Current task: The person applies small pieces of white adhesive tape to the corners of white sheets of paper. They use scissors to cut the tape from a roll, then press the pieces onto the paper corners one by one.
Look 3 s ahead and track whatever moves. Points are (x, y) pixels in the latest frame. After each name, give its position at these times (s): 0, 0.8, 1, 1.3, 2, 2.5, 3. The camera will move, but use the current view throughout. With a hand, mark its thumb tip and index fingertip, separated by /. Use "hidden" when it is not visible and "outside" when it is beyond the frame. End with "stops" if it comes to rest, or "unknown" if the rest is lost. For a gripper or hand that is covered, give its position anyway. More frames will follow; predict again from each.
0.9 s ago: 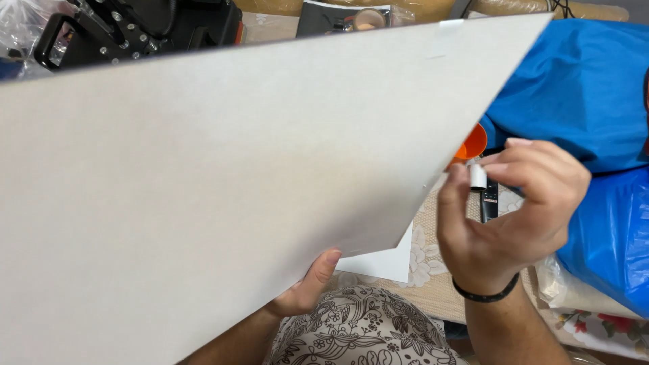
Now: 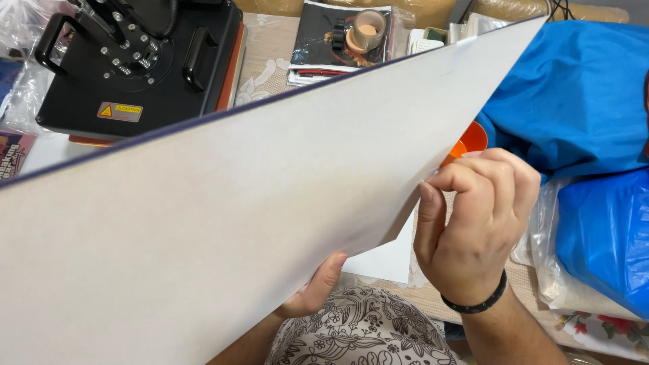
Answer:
large white paper-covered board: (238, 213) (413, 91) (423, 98) (398, 108) (383, 122) (375, 123) (354, 119)
left hand: (345, 258)/(343, 249) (350, 279)/(379, 174) (365, 211)/(379, 187) (370, 215)/(355, 261) (377, 233)/(404, 199) (373, 233)/(398, 201) (361, 226)/(388, 220)
right hand: (433, 185)/(439, 183) (457, 171)/(435, 147) (458, 196)/(447, 182) (453, 233)/(465, 215) (401, 223)/(403, 222) (375, 227)/(394, 219) (383, 223)/(386, 216)

